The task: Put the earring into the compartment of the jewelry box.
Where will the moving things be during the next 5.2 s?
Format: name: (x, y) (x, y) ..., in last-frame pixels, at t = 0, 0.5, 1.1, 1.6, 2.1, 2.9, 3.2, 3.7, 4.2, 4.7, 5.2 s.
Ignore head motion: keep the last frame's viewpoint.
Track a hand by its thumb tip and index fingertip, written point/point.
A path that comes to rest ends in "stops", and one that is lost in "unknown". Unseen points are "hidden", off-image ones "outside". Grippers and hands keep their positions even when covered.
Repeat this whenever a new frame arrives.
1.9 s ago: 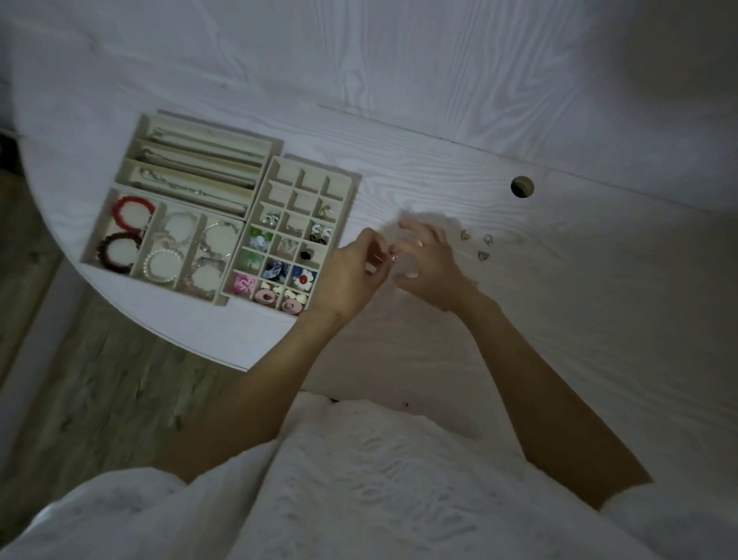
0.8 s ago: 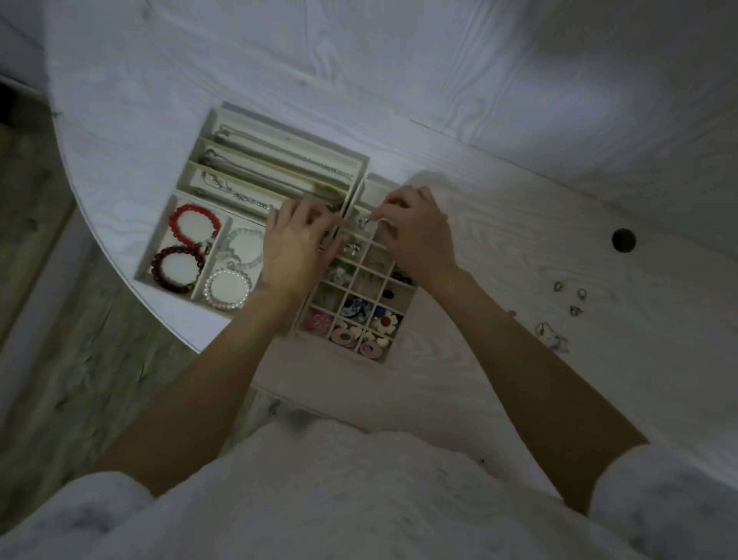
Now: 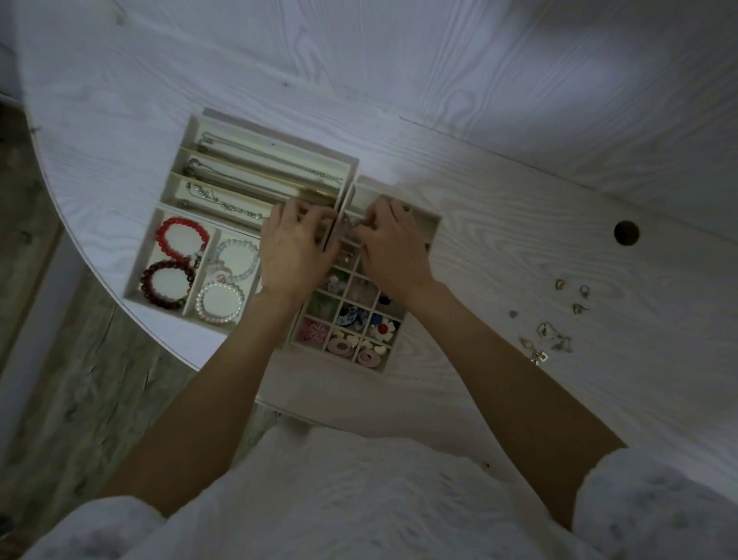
small silver earring: hidden hidden hidden hidden hidden (568, 324) (595, 341) (450, 328) (359, 225) (353, 228) (348, 230)
black and gold earring: (539, 358) (539, 358) (539, 358) (539, 360) (539, 361) (555, 376) (555, 376) (555, 376) (555, 376) (555, 376) hidden
left hand: (334, 229)/(325, 218) (344, 244)/(345, 234) (339, 235)/(332, 232) (413, 281)/(416, 262) (507, 364)/(523, 339) (505, 342)/(505, 319) (569, 355)/(570, 317) (414, 307)/(414, 303) (345, 214)/(343, 197) (334, 235)/(352, 214) (330, 245)/(329, 234)
right hand: (368, 239)/(364, 241) (377, 236)/(373, 234) (379, 238)/(376, 235) (525, 300)/(511, 279) (550, 392)/(545, 371) (575, 326)/(568, 319) (610, 335)/(608, 325) (454, 332)/(456, 318) (361, 229)/(361, 226) (388, 239)/(378, 230) (362, 229)/(369, 228)

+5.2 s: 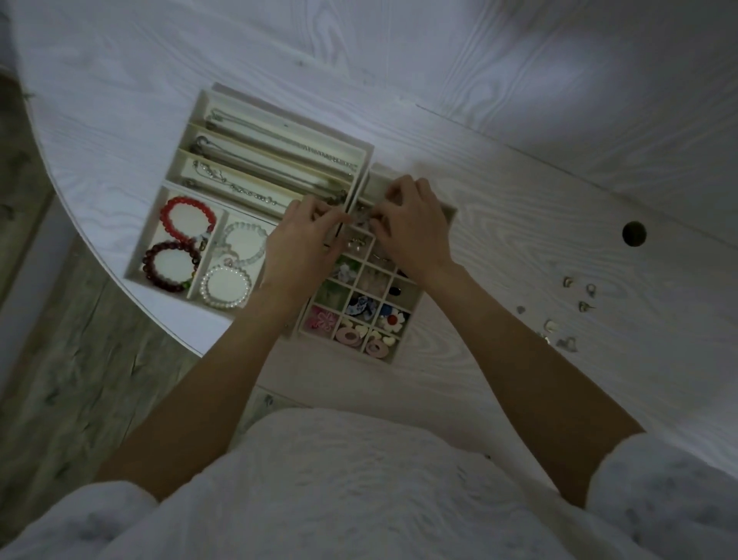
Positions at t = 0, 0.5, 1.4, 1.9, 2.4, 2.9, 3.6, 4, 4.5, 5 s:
small silver earring: (361, 218) (365, 221) (372, 214) (374, 210) (367, 214) hidden hidden (368, 213) (370, 217) (371, 220)
left hand: (343, 233)/(342, 222) (344, 229)/(345, 223) (366, 215)/(356, 211) (374, 207)/(359, 210) (363, 224)/(365, 218) (361, 234)/(364, 226) (362, 233)/(363, 225) (363, 231)/(364, 222) (364, 227)/(363, 220) (506, 342)/(515, 320)
right hand: (375, 218)/(382, 217) (379, 209)/(385, 209) (388, 203)/(394, 206) (388, 201)/(394, 204) (377, 187)/(377, 189) (390, 209)/(369, 212) (388, 216)/(365, 212) (402, 222)/(391, 212) (416, 214)/(393, 204) (568, 382)/(579, 356)

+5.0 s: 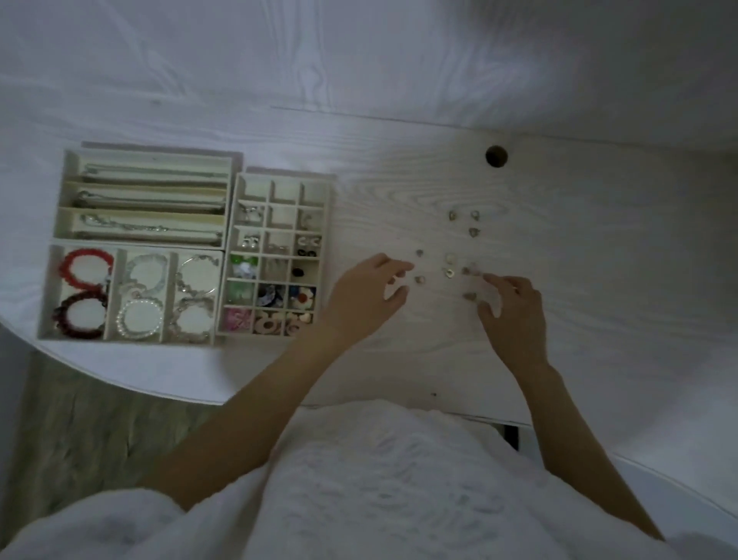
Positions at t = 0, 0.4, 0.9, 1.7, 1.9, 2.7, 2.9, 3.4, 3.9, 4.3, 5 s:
black and gold earring: (470, 297) (461, 277) (450, 252) (430, 255) (424, 256) (309, 271) (306, 279) hidden hidden hidden (312, 274)
left hand: (405, 282)/(409, 261) (422, 295)/(421, 280) (419, 294)/(412, 277) (406, 295)/(404, 273) (330, 300)/(331, 282) (225, 302)/(213, 283) (221, 301)/(208, 282) (218, 299)/(205, 280) (221, 300)/(213, 282) stops
right hand: (484, 303)/(487, 277) (470, 283)/(473, 252) (456, 250)/(450, 242) (435, 269)/(435, 273) (429, 266)/(425, 262) (320, 271)/(310, 267) (330, 257)/(321, 256) (316, 265)/(314, 271) (316, 258)/(317, 263) (313, 257)/(321, 252) (316, 270)/(321, 268)

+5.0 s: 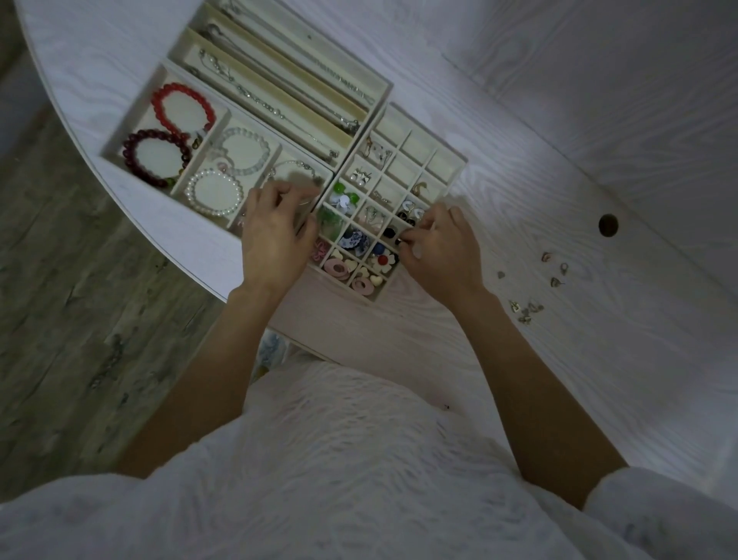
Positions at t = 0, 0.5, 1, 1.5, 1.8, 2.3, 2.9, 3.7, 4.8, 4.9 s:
gold teardrop earring: (545, 256) (545, 256) (545, 256) (545, 256) (545, 256) (545, 256) (545, 256) (545, 256) (493, 231) (488, 228)
left hand: (308, 214)/(308, 192) (307, 214)/(309, 192) (308, 213)/(309, 192) (311, 212)/(314, 192) (314, 217)/(315, 193) (311, 213)/(316, 193) (312, 216)/(315, 196) (397, 293)/(406, 262) (392, 268)/(400, 259) (393, 268)/(399, 261)
right hand: (408, 239)/(408, 239) (398, 243)/(408, 238) (408, 234)/(405, 241) (412, 239)/(414, 243) (409, 239)/(414, 244) (414, 237)/(418, 241) (419, 239)/(415, 243) (511, 328)/(529, 308) (502, 251)/(495, 245) (492, 231)/(482, 228)

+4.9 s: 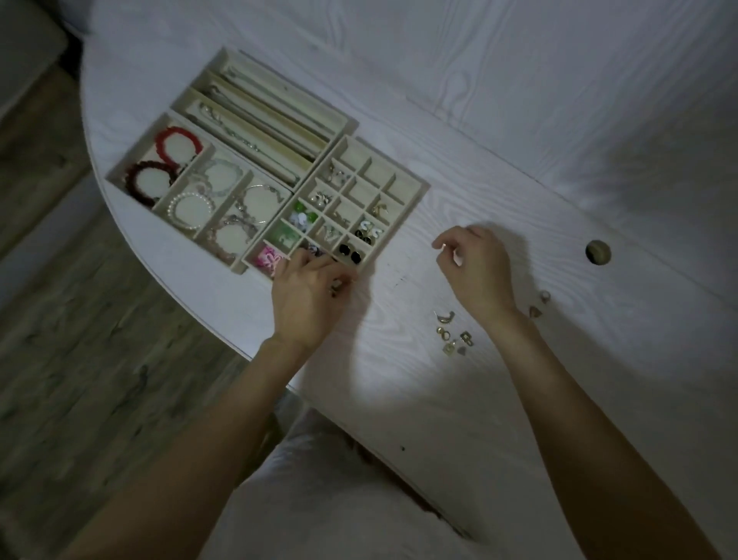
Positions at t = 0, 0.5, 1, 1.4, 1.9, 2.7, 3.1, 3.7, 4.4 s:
gold teardrop earring: (444, 246) (356, 192) stops
gold crescent earring: (446, 316) (446, 316) (446, 316) (446, 316) (446, 316) (439, 311) (435, 309) (387, 204) (378, 209)
left hand: (344, 284)/(349, 276) (285, 230)/(279, 207) (280, 209)/(275, 205) (279, 210)/(275, 207) (278, 211)/(274, 208) (359, 270)/(354, 262) (359, 271)/(354, 262) (358, 275)/(355, 265) (358, 269)/(357, 263)
right hand: (447, 249)/(437, 246) (355, 193)/(354, 185) (361, 185)/(360, 188) (362, 177)/(364, 183) (360, 177)/(365, 187) (449, 330)/(455, 306) (440, 309)/(437, 307) (386, 203)/(388, 202) (380, 208)/(375, 203)

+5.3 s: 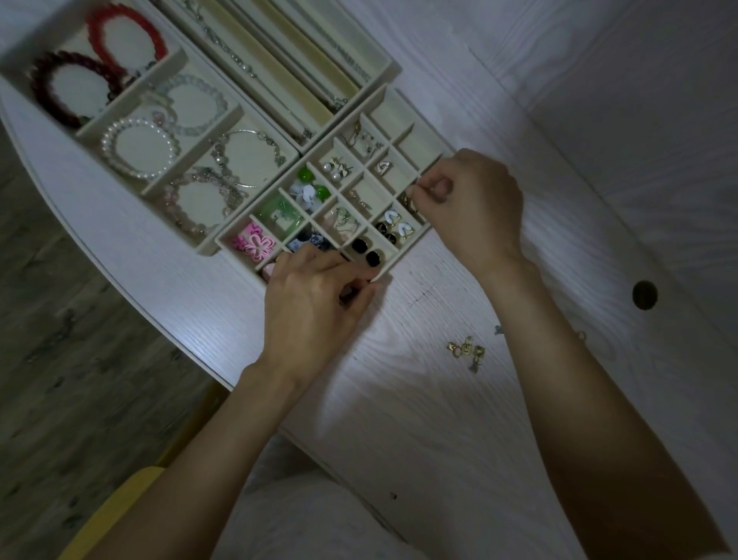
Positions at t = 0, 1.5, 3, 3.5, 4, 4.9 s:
gold square earring: (467, 346) (467, 346) (467, 346) (467, 346) (475, 345) (417, 143)
gold square earring: (479, 352) (479, 352) (479, 352) (511, 350) (505, 345) (495, 336)
left hand: (372, 285)/(371, 267) (379, 278)/(374, 271) (371, 286)/(369, 270) (382, 288)/(375, 272) (379, 287)/(374, 273) (330, 130)/(324, 118)
right hand: (412, 184)/(419, 189) (432, 199)/(430, 198) (493, 319)/(494, 300) (506, 343)/(501, 326) (467, 340)/(467, 335) (445, 139)/(437, 137)

